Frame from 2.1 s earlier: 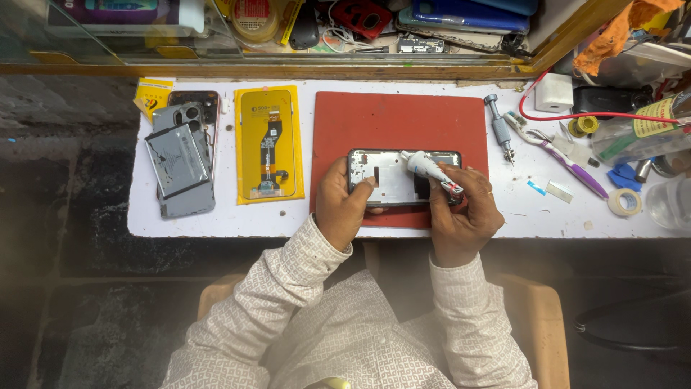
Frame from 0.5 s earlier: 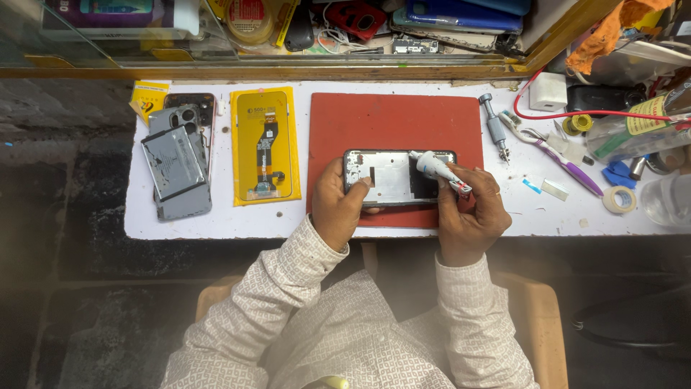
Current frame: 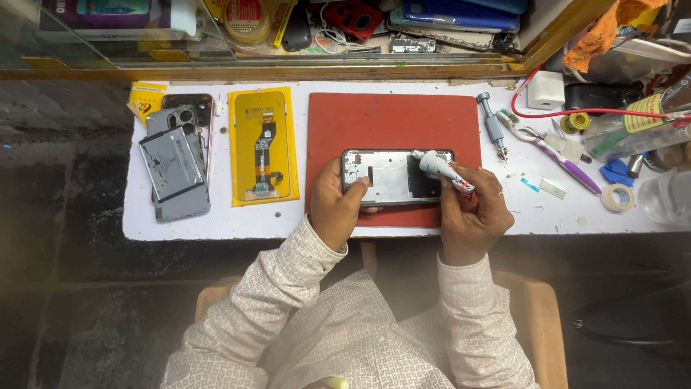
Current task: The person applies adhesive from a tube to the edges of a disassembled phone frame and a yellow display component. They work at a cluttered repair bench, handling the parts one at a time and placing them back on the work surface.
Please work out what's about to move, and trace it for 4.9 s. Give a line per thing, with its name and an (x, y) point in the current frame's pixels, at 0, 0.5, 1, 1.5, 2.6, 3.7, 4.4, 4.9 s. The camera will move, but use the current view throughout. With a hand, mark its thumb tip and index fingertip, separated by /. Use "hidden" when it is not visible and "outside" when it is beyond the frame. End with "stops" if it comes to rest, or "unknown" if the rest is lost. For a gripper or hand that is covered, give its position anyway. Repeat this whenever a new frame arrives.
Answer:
white adhesive tube: (444, 171) (447, 171) (451, 172) (455, 172) (467, 172) (479, 172) stops
right hand: (444, 175)/(458, 166) (448, 175)/(460, 166) (452, 174)/(465, 167) (457, 175)/(469, 167) (470, 178)/(481, 168) (481, 175)/(493, 168) (482, 175)/(498, 169) (483, 176)/(500, 169)

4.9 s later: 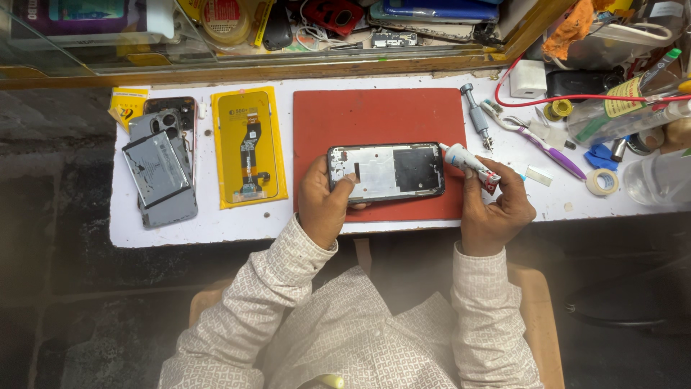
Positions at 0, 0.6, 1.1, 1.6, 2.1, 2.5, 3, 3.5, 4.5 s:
disassembled phone frame: (385, 172) (386, 173) (387, 173) (390, 172) (391, 174) (391, 174) (392, 175) (392, 174) (323, 151)
white adhesive tube: (470, 164) (471, 167) (472, 169) (483, 173) (477, 172) (476, 176) (476, 181) (494, 189) (469, 182)
left hand: (351, 175)/(354, 164) (352, 175)/(354, 163) (352, 175)/(354, 160) (351, 175)/(352, 162) (351, 176)/(352, 163) (352, 176)/(353, 162) (351, 176)/(354, 162) (350, 173)/(351, 159) (327, 167)/(300, 144)
right hand: (470, 166)/(486, 158) (472, 169)/(487, 162) (474, 171)/(487, 165) (482, 177)/(502, 170) (476, 174)/(493, 168) (478, 177)/(493, 170) (479, 182)/(491, 175) (495, 193)/(513, 183) (478, 190)/(488, 174)

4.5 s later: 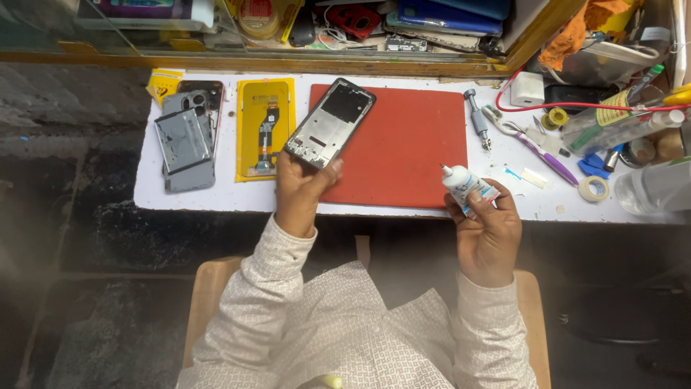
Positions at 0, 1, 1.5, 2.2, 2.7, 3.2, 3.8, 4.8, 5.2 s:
disassembled phone frame: (330, 123) (347, 126) (331, 128) (207, 120) (216, 130) stops
white adhesive tube: (469, 188) (456, 184) (460, 185) (460, 186) (456, 189) stops
yellow display with flex cable: (265, 129) (265, 129) (265, 129) (265, 129) (265, 129) (265, 129) (265, 129) (266, 121) (290, 105)
left hand: (334, 162)/(311, 139) (370, 171)/(312, 110) (338, 165)/(270, 112) (235, 150)/(153, 124) (242, 140)/(211, 130) (269, 70)/(258, 81) (261, 77)/(267, 74) (262, 60)/(258, 51) (272, 56)/(265, 28)
right hand: (476, 196)/(486, 181) (464, 192)/(470, 177) (469, 192)/(474, 177) (469, 193)/(475, 177) (466, 194)/(466, 178) (464, 198)/(464, 183) (468, 204)/(470, 186) (463, 201)/(462, 186) (463, 201)/(462, 187)

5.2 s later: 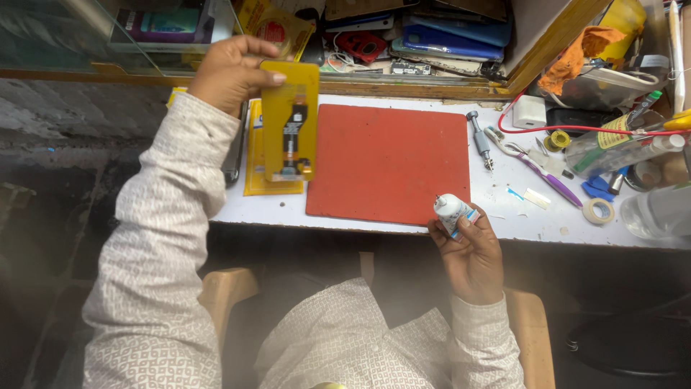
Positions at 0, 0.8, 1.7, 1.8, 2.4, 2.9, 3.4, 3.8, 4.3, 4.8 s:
white adhesive tube: (455, 213) (491, 166) (470, 130) (469, 127) (464, 122) (464, 120) (466, 122) (469, 123) (472, 126) (488, 145)
yellow display with flex cable: (289, 122) (400, 141) (400, 146) (400, 145) (400, 144) (399, 144) (399, 144) (399, 143) (399, 144) (387, 144)
left hand: (281, 78)/(276, 52) (405, 114)/(404, 105) (409, 129)/(406, 120) (408, 127)/(406, 117) (407, 126)/(408, 112) (408, 126)/(408, 114) (408, 126)/(408, 114) (407, 126)/(408, 113) (406, 126)/(407, 112) (390, 124)/(388, 100)
right hand: (465, 221)/(465, 207) (497, 175)/(506, 161) (469, 137)/(492, 123) (468, 134)/(490, 121) (461, 129)/(481, 113) (461, 127)/(481, 112) (463, 129)/(483, 114) (465, 129)/(485, 116) (468, 131)/(488, 119) (485, 155)/(510, 142)

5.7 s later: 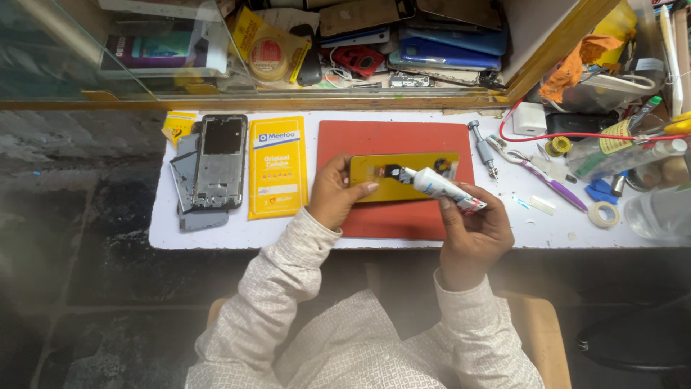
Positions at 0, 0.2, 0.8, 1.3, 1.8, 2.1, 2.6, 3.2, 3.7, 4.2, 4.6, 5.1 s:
white adhesive tube: (443, 189) (418, 191) (402, 185) (402, 184) (407, 183) (410, 184) (415, 183) (423, 183) (430, 183) (436, 184) (442, 185) (449, 185)
yellow display with flex cable: (403, 177) (415, 178) (419, 179) (421, 179) (420, 179) (420, 180) (418, 181) (415, 182) (414, 182) stops
left hand: (373, 186)/(368, 166) (383, 189)/(377, 174) (383, 187)/(383, 175) (386, 188)/(386, 176) (385, 188)/(384, 175) (384, 189)/(384, 176) (382, 188)/(383, 174) (381, 188)/(380, 175) stops
right hand: (444, 199)/(464, 185) (419, 202)/(436, 187) (406, 194)/(416, 181) (406, 193)/(414, 178) (411, 192)/(421, 178) (414, 191)/(424, 177) (420, 193)/(429, 180) (426, 193)/(436, 178) (434, 194)/(443, 179) (439, 194)/(450, 180) (445, 193)/(456, 181) (451, 194)/(462, 180)

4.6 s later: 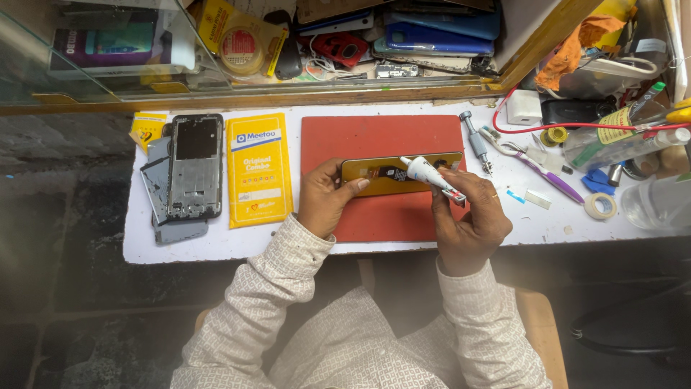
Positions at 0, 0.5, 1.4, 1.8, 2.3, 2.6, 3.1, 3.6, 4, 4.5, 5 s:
white adhesive tube: (432, 178) (439, 179) (455, 178) (460, 179) (467, 179) (472, 178) (482, 179) (487, 181) (489, 183) (456, 181) (414, 158)
yellow display with flex cable: (399, 175) (399, 175) (397, 175) (395, 175) (395, 175) (394, 175) (392, 175) (392, 174) (391, 174) (390, 150) (390, 150)
left hand: (364, 182)/(363, 170) (363, 184)/(362, 169) (361, 184)/(360, 169) (360, 184)/(359, 169) (359, 184)/(359, 169) (360, 185)/(359, 169) (358, 184)/(358, 171) (358, 184)/(357, 169) (358, 184)/(356, 168) (365, 181)/(351, 160) (387, 197)/(372, 166)
right hand: (435, 187)/(447, 174) (442, 188)/(453, 173) (456, 187)/(469, 173) (460, 186)/(475, 173) (467, 186)/(483, 174) (474, 186)/(489, 175) (484, 186)/(499, 175) (488, 186)/(505, 176) (489, 190)/(506, 182) (459, 194)/(469, 176) (420, 167)/(430, 149)

